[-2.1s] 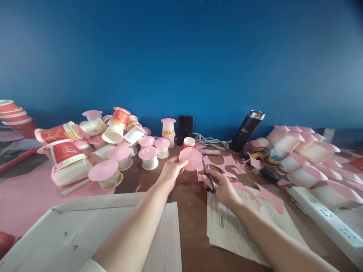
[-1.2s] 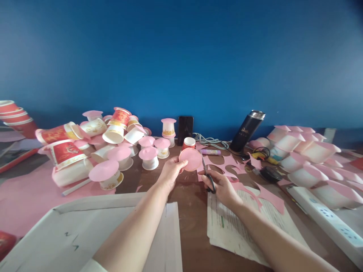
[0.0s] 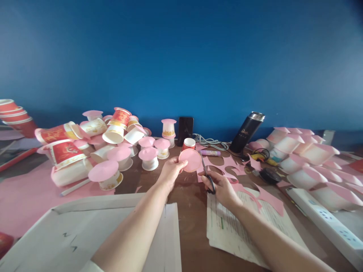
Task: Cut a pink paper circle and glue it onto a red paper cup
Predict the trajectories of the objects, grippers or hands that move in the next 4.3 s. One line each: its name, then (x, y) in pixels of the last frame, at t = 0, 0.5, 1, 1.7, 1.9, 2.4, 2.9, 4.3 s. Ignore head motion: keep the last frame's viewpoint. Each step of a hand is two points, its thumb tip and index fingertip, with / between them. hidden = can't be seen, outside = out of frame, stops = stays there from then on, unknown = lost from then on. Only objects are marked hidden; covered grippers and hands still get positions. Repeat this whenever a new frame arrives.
pink paper circle: (190, 160) (188, 158) (189, 158) (190, 159) (187, 156) (183, 152) (187, 155) (190, 157)
black-handled scissors: (206, 175) (206, 175) (205, 175) (206, 175) (205, 176) (201, 187) (201, 186) (200, 181)
left hand: (188, 161)/(186, 163) (188, 160)/(186, 161) (188, 161)/(187, 161) (188, 160)/(187, 161) (186, 158)/(184, 159) (182, 154)/(179, 158) (187, 156)/(184, 160) (189, 158)/(186, 164)
right hand: (201, 176)/(199, 176) (202, 176)/(198, 174) (201, 177)/(198, 175) (201, 177)/(198, 175) (201, 178)/(197, 176) (195, 188)/(191, 186) (196, 190)/(191, 183) (195, 188)/(191, 183)

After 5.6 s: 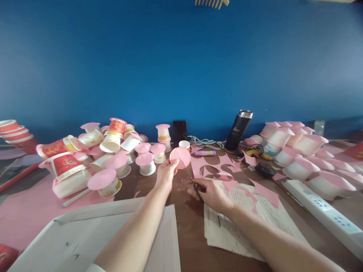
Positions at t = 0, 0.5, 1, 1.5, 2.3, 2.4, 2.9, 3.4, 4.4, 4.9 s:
pink paper circle: (180, 158) (173, 154) (176, 156) (186, 179) (187, 187) stops
black-handled scissors: (196, 187) (201, 178) (207, 179) (202, 189) stops
purple glue stick cap: (198, 153) (198, 153) (198, 153) (198, 153) (198, 153) (198, 153) (198, 153) (198, 153) (196, 151) (204, 136)
left hand: (179, 159)/(177, 163) (173, 156)/(170, 160) (176, 157)/(174, 159) (185, 176)/(182, 171) (220, 229)/(217, 225) (221, 231)/(216, 225) (234, 257)/(224, 238) (243, 256)/(237, 238) (230, 232)/(219, 226) (228, 230)/(217, 226)
right hand: (189, 190)/(189, 186) (208, 186)/(210, 183) (210, 188)/(213, 187) (208, 173)/(208, 176) (216, 151)/(216, 153) (220, 145)/(220, 147) (234, 133)/(230, 134) unknown

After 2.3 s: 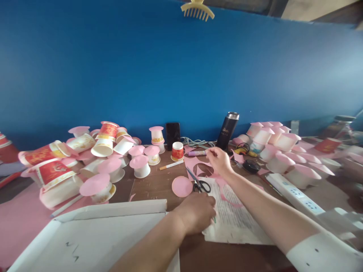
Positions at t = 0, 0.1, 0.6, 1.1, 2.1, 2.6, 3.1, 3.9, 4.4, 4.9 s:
purple and white glue stick: (198, 153) (198, 153) (198, 153) (198, 153) (195, 152) (197, 148) (193, 167) (196, 166) (193, 165) (192, 164)
purple glue stick cap: (191, 153) (191, 153) (191, 153) (191, 153) (189, 151) (194, 137) (182, 160) (186, 171) (182, 170) (182, 170)
left hand: (213, 222)/(210, 219) (214, 224)/(209, 220) (226, 246)/(216, 230) (233, 243)/(228, 229) (222, 224)/(212, 220) (220, 222)/(210, 220) (172, 159)/(173, 158) (190, 172)/(188, 174) (189, 168)/(186, 176) (190, 167)/(187, 176)
right hand: (208, 150)/(208, 153) (211, 145)/(211, 147) (224, 134)/(220, 135) unknown

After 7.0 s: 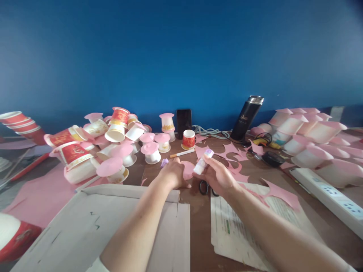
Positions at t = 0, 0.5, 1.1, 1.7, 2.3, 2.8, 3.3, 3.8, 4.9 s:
purple and white glue stick: (203, 162) (203, 162) (202, 162) (201, 163) (199, 161) (195, 165) (192, 168) (191, 165) (194, 165)
left hand: (191, 187)/(183, 175) (190, 186)/(183, 178) (194, 175)/(186, 174) (188, 169)/(186, 172) (186, 163)/(182, 171) (191, 165)/(184, 176) (188, 169)/(184, 175) (186, 169)/(183, 175) (185, 167)/(182, 175)
right hand: (205, 155)/(201, 160) (204, 156)/(201, 160) (203, 156)/(199, 162) (202, 157)/(197, 163) (197, 161)/(197, 165) (190, 168)/(190, 167) (189, 172)/(188, 169) (188, 171)/(188, 168) (191, 167)/(193, 165)

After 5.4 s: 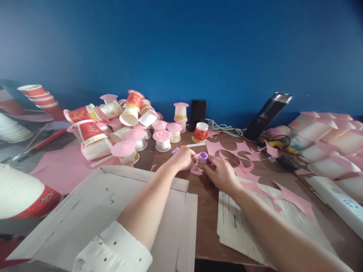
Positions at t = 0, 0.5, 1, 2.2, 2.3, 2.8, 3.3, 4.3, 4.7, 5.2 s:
purple and white glue stick: (202, 160) (207, 156) (202, 159) (221, 152) (220, 152) (230, 147) (225, 149) (223, 148) (222, 149) (218, 148)
purple glue stick cap: (175, 150) (175, 150) (175, 150) hidden hidden (204, 151) stops
left hand: (197, 161)/(194, 166) (196, 160)/(194, 166) (198, 159)/(193, 166) (180, 149)/(180, 151) (180, 151)/(178, 152) (203, 155)/(205, 151) (205, 156)/(208, 151) stops
right hand: (201, 165)/(201, 162) (203, 160)/(206, 158) (200, 163)/(200, 160) (217, 153)/(220, 152) (217, 153)/(220, 153) (228, 149)/(229, 148) (222, 151)/(224, 150) (220, 150)/(221, 149) (217, 149)/(218, 150) (219, 147)/(218, 148)

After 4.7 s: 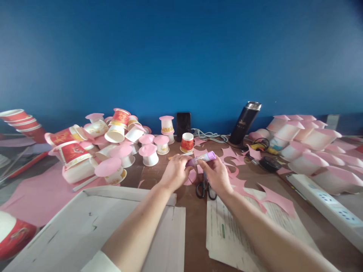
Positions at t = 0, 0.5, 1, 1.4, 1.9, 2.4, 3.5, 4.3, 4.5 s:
pink paper circle: (190, 177) (190, 177) (190, 177) (190, 177) (187, 175) (190, 167) (197, 153) stops
purple and white glue stick: (204, 158) (202, 158) (188, 155) (187, 156) (187, 156) (187, 156) hidden hidden hidden
purple glue stick cap: (190, 162) (191, 163) (180, 157) (178, 158) (178, 158) hidden hidden hidden hidden
left hand: (191, 166)/(194, 161) (192, 166)/(193, 162) (181, 160)/(182, 153) (183, 167)/(183, 167) (180, 168)/(183, 164) (185, 157)/(183, 153) (192, 157)/(191, 160) stops
right hand: (199, 159)/(201, 160) (201, 157)/(202, 157) (202, 160)/(202, 157) (200, 170)/(198, 167) (199, 171)/(197, 166) (198, 165)/(198, 168) (203, 157)/(205, 164) stops

